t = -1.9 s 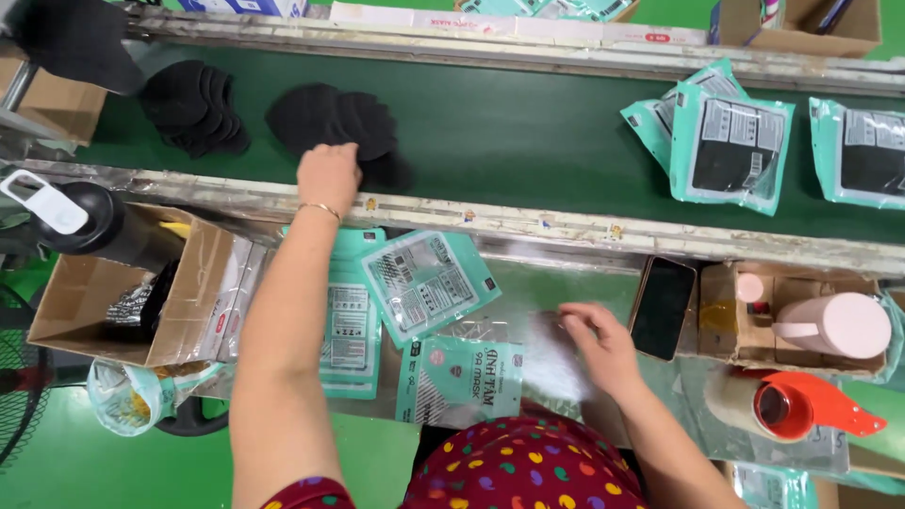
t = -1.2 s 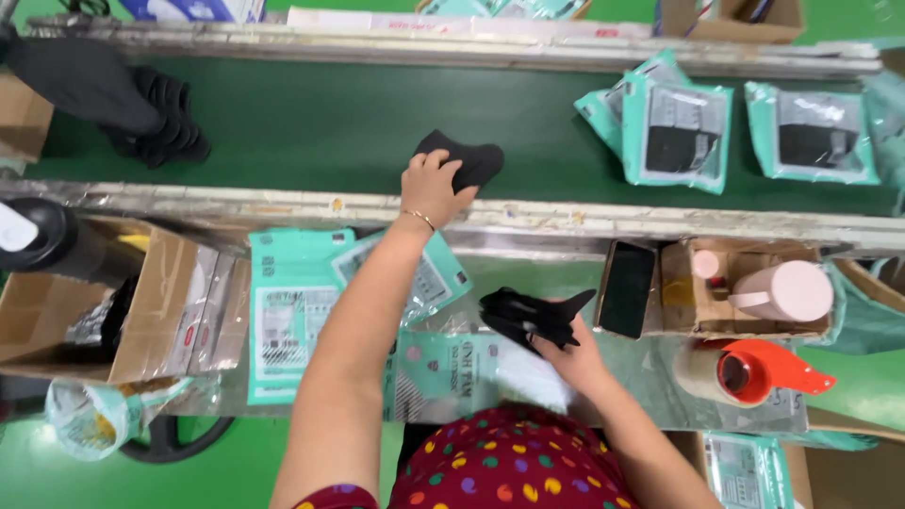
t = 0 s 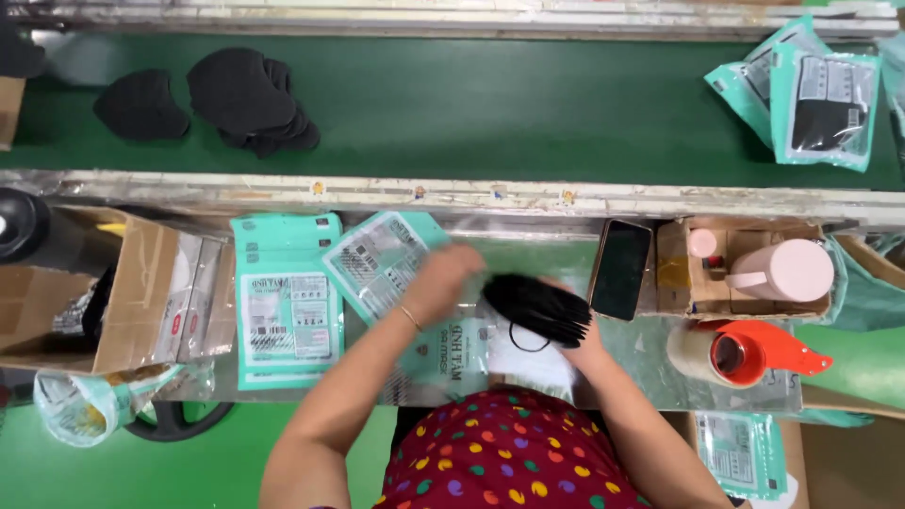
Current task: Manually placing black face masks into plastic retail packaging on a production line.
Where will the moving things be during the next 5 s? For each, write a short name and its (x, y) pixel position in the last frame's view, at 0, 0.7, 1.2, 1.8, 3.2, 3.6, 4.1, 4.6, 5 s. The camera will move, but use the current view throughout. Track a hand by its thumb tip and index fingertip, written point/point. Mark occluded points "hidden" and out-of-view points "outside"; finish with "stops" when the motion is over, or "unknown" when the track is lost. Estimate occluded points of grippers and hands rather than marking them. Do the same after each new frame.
stack of black face masks: (537, 308) (523, 312) (554, 281) (519, 287) (888, 93) stops
teal plastic mask pouch: (382, 264) (421, 291) (473, 301) (476, 337) (879, 91) stops
round pink mug lid: (802, 270) (802, 270) (802, 270) (802, 270) (791, 261) (784, 260) (784, 260) (780, 264) (792, 263)
left hand: (458, 281)/(480, 265) (427, 252)/(418, 242) (468, 327)/(481, 323) (472, 275)/(466, 279) (648, 314)/(654, 291) (743, 288)/(732, 277) (731, 284)/(722, 278) stops
right hand: (535, 316)/(533, 288) (542, 334)/(549, 303) (531, 300)/(533, 285) (525, 315)/(514, 305) (759, 273)/(822, 239) (753, 279)/(808, 239) (756, 280)/(798, 236) (753, 294)/(784, 237) (778, 295)/(794, 235)

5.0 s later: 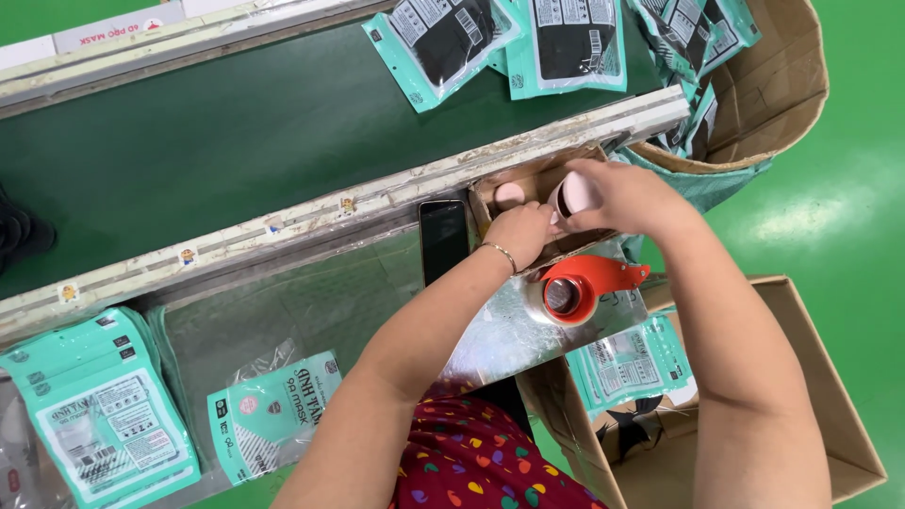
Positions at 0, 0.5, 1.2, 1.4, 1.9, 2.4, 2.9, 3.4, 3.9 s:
pink mug: (571, 201) (585, 199) (589, 205) (589, 207) (577, 208) (465, 266) (303, 304) (159, 339) outside
round pink mug lid: (581, 192) (561, 299) (564, 341) (564, 341) (564, 341) (564, 341) (564, 341) (564, 341) hidden
black stick sachet: hidden (585, 188) (593, 194) (591, 198) (584, 209) (466, 274) (333, 299) (149, 342) outside
left hand: (555, 229)/(545, 222) (558, 229)/(544, 222) (569, 231)/(556, 227) (564, 226)/(559, 225) (554, 240)/(551, 236) (455, 304)/(451, 299) (307, 347)/(311, 341) (198, 403)/(208, 404) outside
right hand: (575, 229)/(573, 165) (561, 333)/(566, 263) (617, 205)/(600, 185) (613, 209)/(601, 193) (584, 216)/(583, 204) (476, 292)/(478, 282) (345, 321)/(326, 308) (186, 338)/(56, 364) outside

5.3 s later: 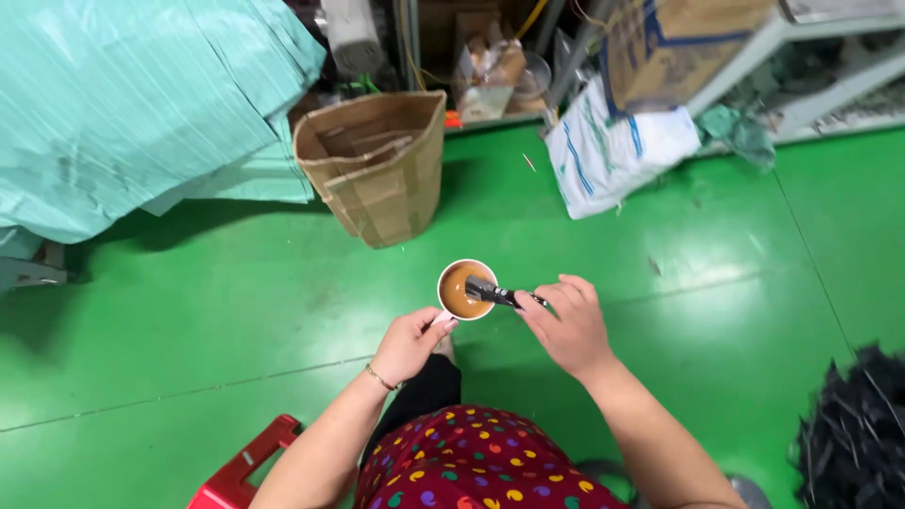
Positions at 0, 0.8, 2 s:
pink mug: (467, 290) (476, 109) (495, 79)
black stick sachet: (498, 294) (504, 78) (512, 61)
left hand: (451, 324)/(453, 326) (469, 132)/(468, 137) (495, 91)/(495, 91)
right hand: (521, 312)/(518, 295) (526, 91)/(524, 71) (531, 67)/(528, 51)

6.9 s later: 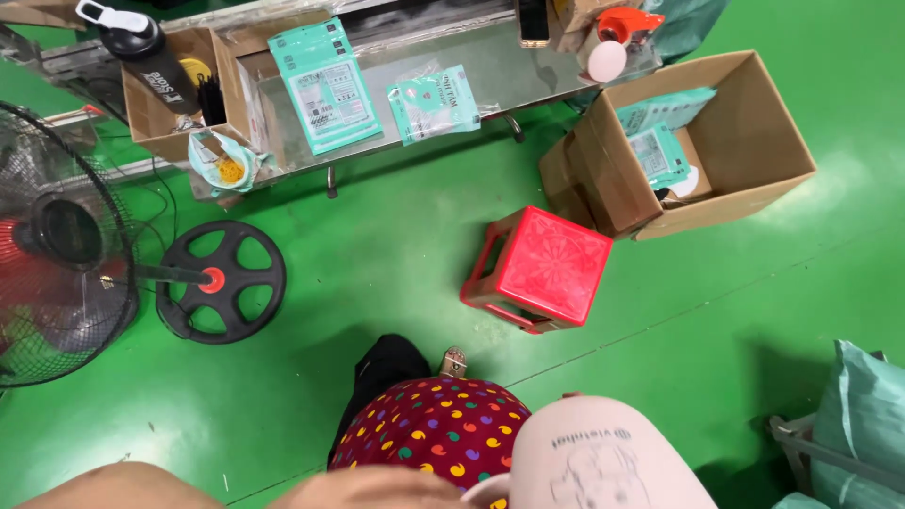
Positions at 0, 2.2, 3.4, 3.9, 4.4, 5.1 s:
pink mug: (601, 460) outside outside stops
round pink mug lid: (607, 61) (607, 61) outside stops
left hand: outside/(439, 503) outside outside outside unknown
right hand: (553, 398)/(559, 393) (585, 190)/(584, 187) outside outside outside outside

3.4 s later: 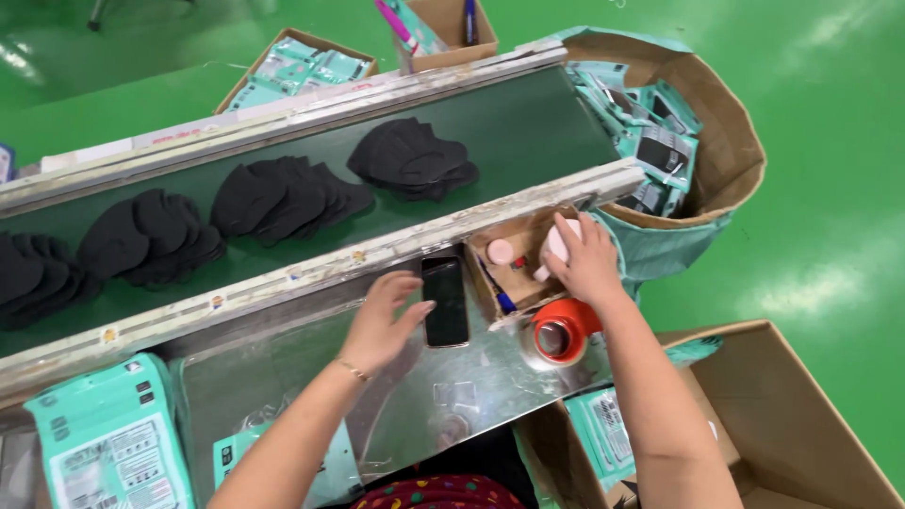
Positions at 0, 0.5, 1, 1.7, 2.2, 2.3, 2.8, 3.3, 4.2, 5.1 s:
stack of black face masks: (412, 158) (412, 158) (418, 158) (461, 130) (363, 331) (352, 368) (357, 376) (389, 345) (378, 348) (363, 401)
teal plastic mask pouch: (110, 441) (110, 441) (110, 441) (110, 441) (110, 441) (110, 441) (110, 441) (129, 452) (325, 394) (364, 393)
left hand: (430, 305)/(420, 281) (367, 387)/(466, 393) unknown
right hand: (547, 258)/(562, 216) (525, 243)/(552, 193) (416, 155)/(449, 113) (437, 168)/(482, 118) (348, 354)/(360, 284) (354, 368)/(362, 313) (330, 423)/(325, 345) (350, 385)/(348, 370) (350, 380)/(345, 373) (331, 381)/(327, 375)

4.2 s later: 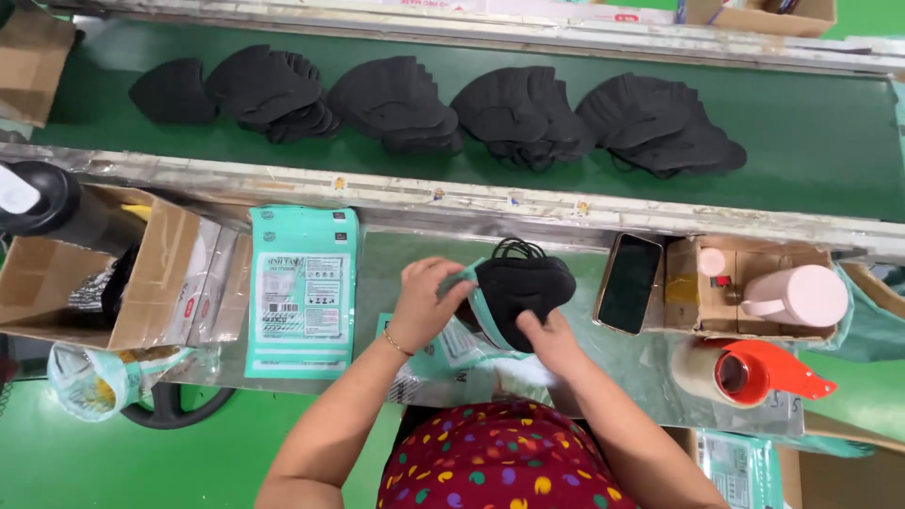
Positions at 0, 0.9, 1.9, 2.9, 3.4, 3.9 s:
stack of black face masks: (520, 293) (495, 334) (837, 130) stops
teal plastic mask pouch: (477, 317) (501, 329) (844, 131) stops
stack of black face masks: (659, 124) (659, 124) (659, 124) (659, 124) (629, 126) (691, 121)
left hand: (467, 288)/(461, 273) (509, 309)/(504, 303) (549, 326)/(563, 294) unknown
right hand: (518, 319)/(512, 310) (511, 315)/(507, 308) (469, 381)/(464, 330) (576, 227)/(578, 223) (640, 128)/(699, 85) (689, 135)/(755, 86)

